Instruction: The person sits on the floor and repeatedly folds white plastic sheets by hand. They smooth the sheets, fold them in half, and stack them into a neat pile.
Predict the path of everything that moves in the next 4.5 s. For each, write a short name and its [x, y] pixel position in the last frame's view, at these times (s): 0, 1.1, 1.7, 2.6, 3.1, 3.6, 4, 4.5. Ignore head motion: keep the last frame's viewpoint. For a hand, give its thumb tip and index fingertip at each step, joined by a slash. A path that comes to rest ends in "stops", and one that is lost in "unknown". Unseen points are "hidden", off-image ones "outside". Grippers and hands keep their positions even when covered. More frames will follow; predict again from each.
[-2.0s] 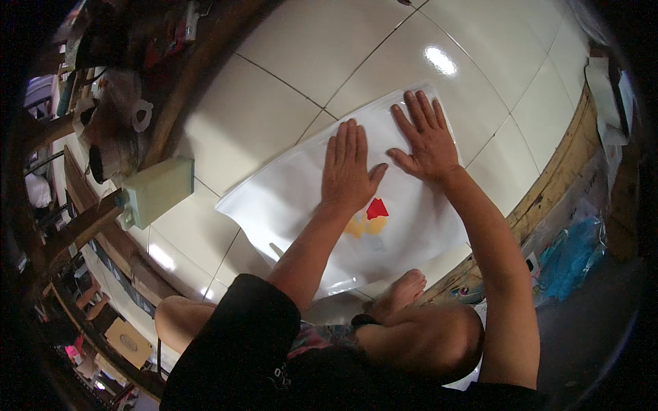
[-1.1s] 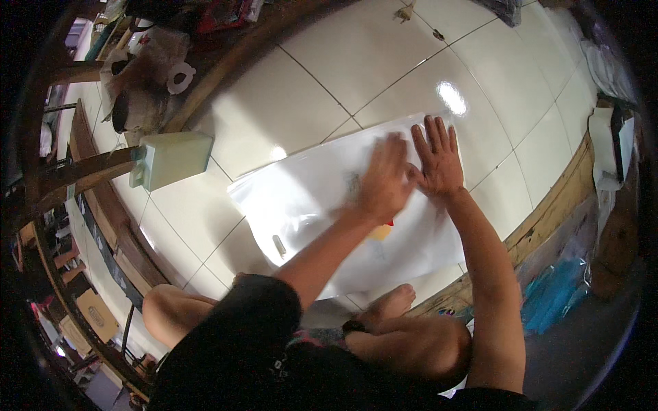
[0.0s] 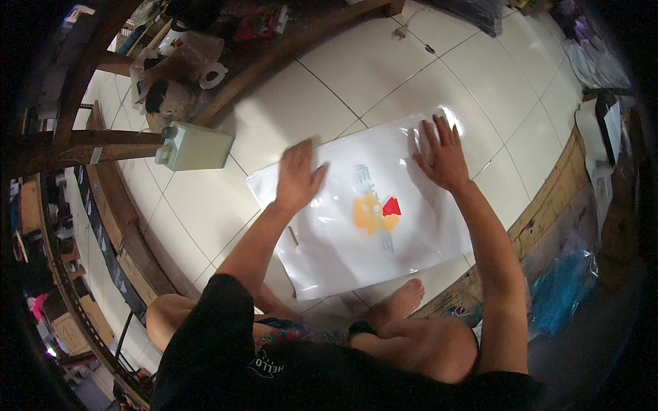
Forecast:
stack of white printed plastic bags: [365, 206] [377, 210] [367, 209] [367, 211] [383, 211] [382, 211] [371, 208] [370, 207]
left hand: [325, 168]/[311, 142] [381, 142]/[377, 119] [270, 218]/[246, 218] [274, 207]/[253, 201] [375, 132]/[361, 111] [386, 138]/[379, 117] [278, 174]/[258, 164] [287, 228]/[264, 228]
right hand: [421, 153]/[430, 122] [400, 264]/[408, 260] [457, 181]/[469, 171] [462, 196]/[475, 192] [416, 259]/[409, 264] [413, 259]/[407, 260] [478, 230]/[492, 224] [448, 184]/[466, 172]

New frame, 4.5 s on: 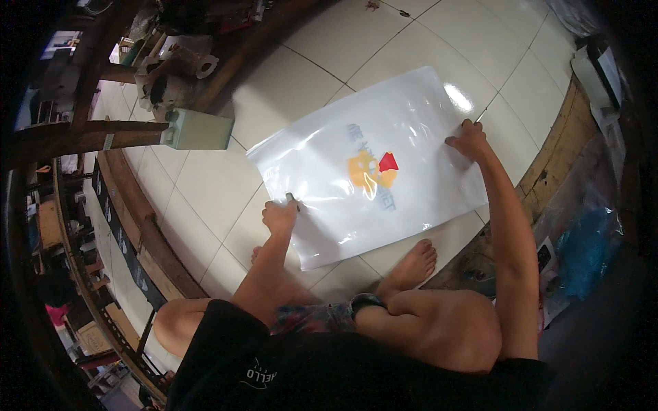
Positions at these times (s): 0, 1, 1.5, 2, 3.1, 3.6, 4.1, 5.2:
stack of white printed plastic bags: [370, 170] [371, 170] [374, 168] [365, 174] [337, 179] [334, 192] [331, 194] [338, 121]
left hand: [293, 202]/[272, 206] [287, 196]/[281, 189] [286, 192]/[297, 192] [296, 196]/[301, 199] [315, 184]/[322, 186] [319, 197]/[311, 193] [327, 200]/[309, 192] [343, 170]/[330, 153]
right hand: [448, 140]/[466, 128] [451, 141]/[459, 129] [453, 139]/[461, 127] [433, 149]/[436, 135] [365, 194]/[373, 160] [350, 196]/[370, 165] [336, 184]/[352, 167] [273, 153]/outside

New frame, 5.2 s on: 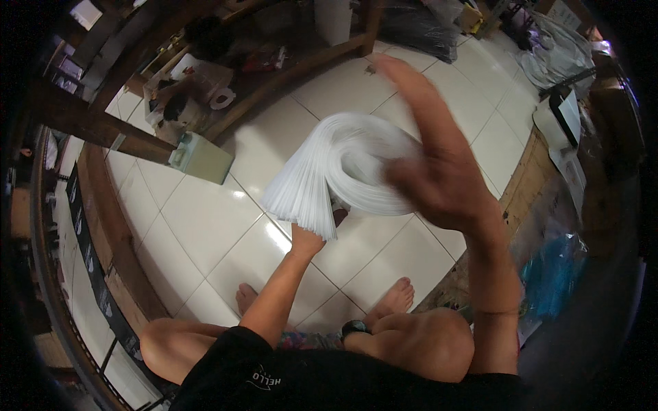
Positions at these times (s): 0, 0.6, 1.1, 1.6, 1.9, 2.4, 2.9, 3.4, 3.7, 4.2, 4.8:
stack of white printed plastic bags: [344, 170] [332, 178] [319, 174] [353, 181] [368, 175] [343, 181] [363, 178] [372, 177] [345, 182] [350, 172] [358, 171]
left hand: [344, 213]/[334, 196] [347, 215]/[337, 192] [348, 222]/[342, 201] [354, 220]/[343, 189] [357, 219]/[345, 189] [350, 225]/[345, 198] [356, 223]/[348, 193] [354, 220]/[345, 193] [353, 220]/[345, 194] [353, 226]/[348, 194] [341, 214]/[336, 190]
right hand: [376, 178]/[382, 60] [319, 198]/[315, 93] [282, 223]/[272, 95] [311, 153]/[307, 62] [356, 125]/[365, 42] [305, 235]/[295, 107] [374, 171]/[375, 60] [306, 112]/[307, 32] [295, 225]/[279, 98] [333, 198]/[339, 74] [369, 232]/[388, 178]

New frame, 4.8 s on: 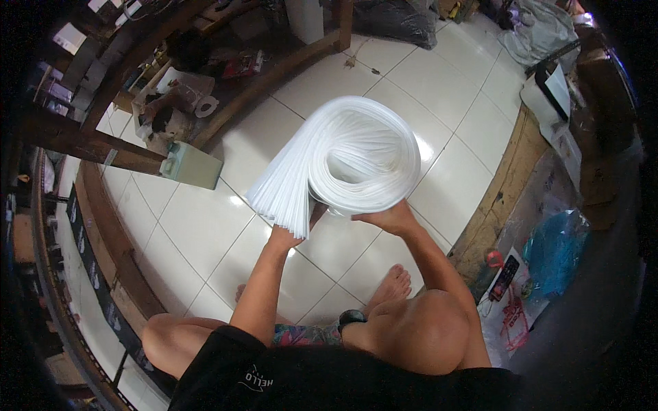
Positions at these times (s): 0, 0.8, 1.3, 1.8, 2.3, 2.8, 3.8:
stack of white printed plastic bags: [339, 164] [303, 177] [304, 159] [378, 215] [391, 243] [410, 280] [400, 229]
left hand: [327, 208]/[320, 184] [335, 220]/[325, 198] [293, 173]/[286, 167] [331, 212]/[360, 202] [331, 228]/[366, 217] [322, 226]/[363, 215] [332, 228]/[376, 215]
right hand: [356, 223]/[371, 168] [332, 233]/[354, 183] [380, 180]/[359, 180] [393, 188]/[411, 130] [335, 201]/[331, 117] [265, 248]/[251, 135] [306, 198]/[297, 114]

